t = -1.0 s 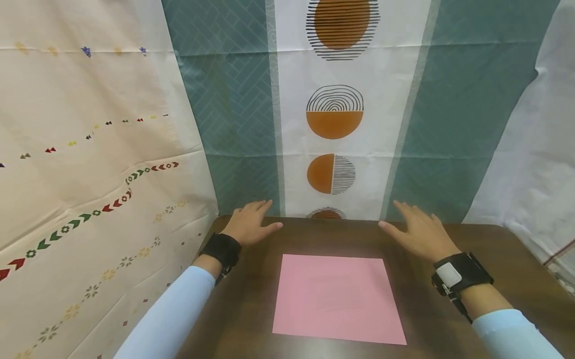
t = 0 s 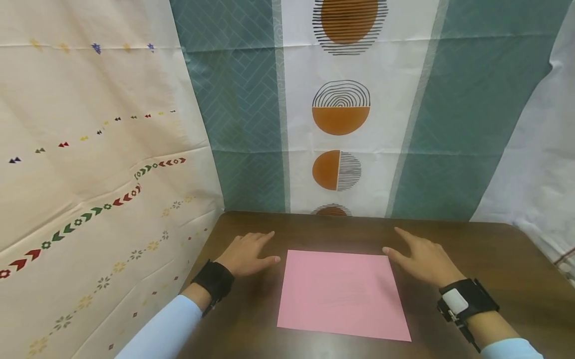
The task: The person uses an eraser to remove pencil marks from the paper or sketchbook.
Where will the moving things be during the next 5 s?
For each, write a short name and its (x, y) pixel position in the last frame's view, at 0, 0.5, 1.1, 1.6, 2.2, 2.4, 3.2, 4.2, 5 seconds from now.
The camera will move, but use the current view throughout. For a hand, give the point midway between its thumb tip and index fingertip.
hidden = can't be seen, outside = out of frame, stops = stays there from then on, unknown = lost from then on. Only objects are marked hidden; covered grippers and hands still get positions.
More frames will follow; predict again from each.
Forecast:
small grey eraser: hidden hidden hidden hidden hidden hidden (290, 276) (341, 265) (346, 269)
left hand: (274, 245) (257, 282) (235, 322) outside outside outside (286, 278) (338, 267) (325, 271)
right hand: (390, 238) (391, 257) (394, 270) (395, 272) (398, 273) (397, 272) (384, 263) (339, 268) (337, 270)

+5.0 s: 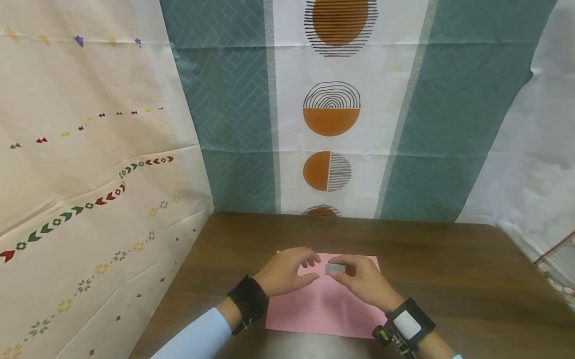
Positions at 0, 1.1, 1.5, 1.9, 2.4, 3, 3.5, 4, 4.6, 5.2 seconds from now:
small grey eraser: (335, 269) (324, 270) (309, 273) (305, 274) (302, 273) (338, 269) (349, 264) (305, 266) (301, 273) (323, 272)
left hand: (314, 271) (285, 290) (289, 294) stops
right hand: (326, 270) (316, 275) (306, 276) (302, 276) (300, 274) (336, 274) (344, 269) (301, 270) (297, 277) (319, 275)

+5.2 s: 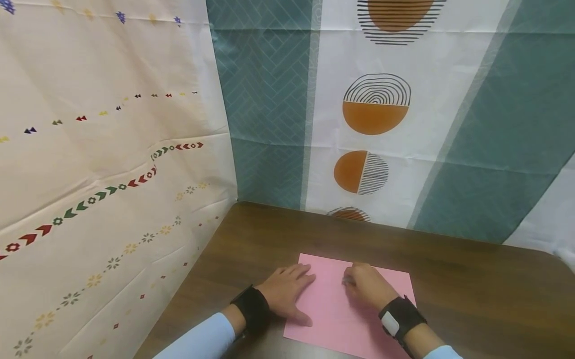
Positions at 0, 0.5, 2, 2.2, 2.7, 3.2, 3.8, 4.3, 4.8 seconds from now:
small grey eraser: (348, 281) (383, 286) (346, 286) (366, 287) (366, 282) (330, 280) (346, 284) (385, 289) (352, 280)
right hand: (343, 284) (378, 289) (346, 289) (365, 291) (362, 285) (327, 281) (347, 287) (385, 294) (345, 281)

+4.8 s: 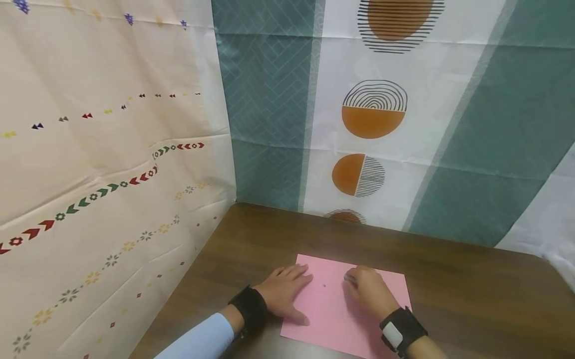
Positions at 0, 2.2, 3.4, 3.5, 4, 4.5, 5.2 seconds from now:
small grey eraser: (349, 279) hidden (376, 291) (371, 288) (331, 283) (320, 284) (376, 292)

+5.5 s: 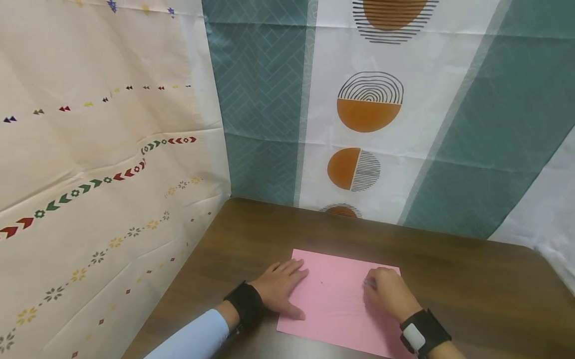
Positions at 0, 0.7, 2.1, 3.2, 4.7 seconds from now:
small grey eraser: (369, 283) (316, 280) (358, 283) (347, 284) (326, 279)
right hand: (365, 286) (313, 282) (352, 286) (345, 288) (324, 281)

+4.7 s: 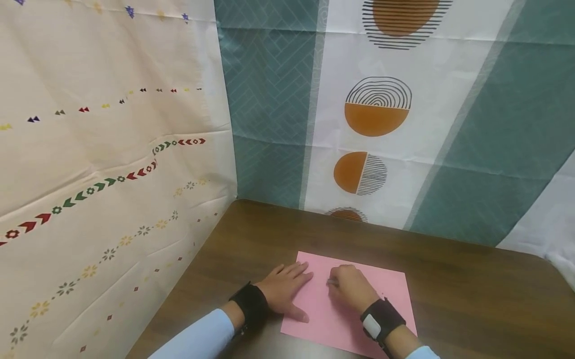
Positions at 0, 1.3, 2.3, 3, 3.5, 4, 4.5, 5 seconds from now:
small grey eraser: (332, 282) (326, 288) (362, 292) (363, 292) (334, 287) (333, 289) (352, 290) (380, 296)
right hand: (329, 285) (322, 291) (358, 296) (357, 296) (330, 290) (331, 291) (349, 294) (377, 301)

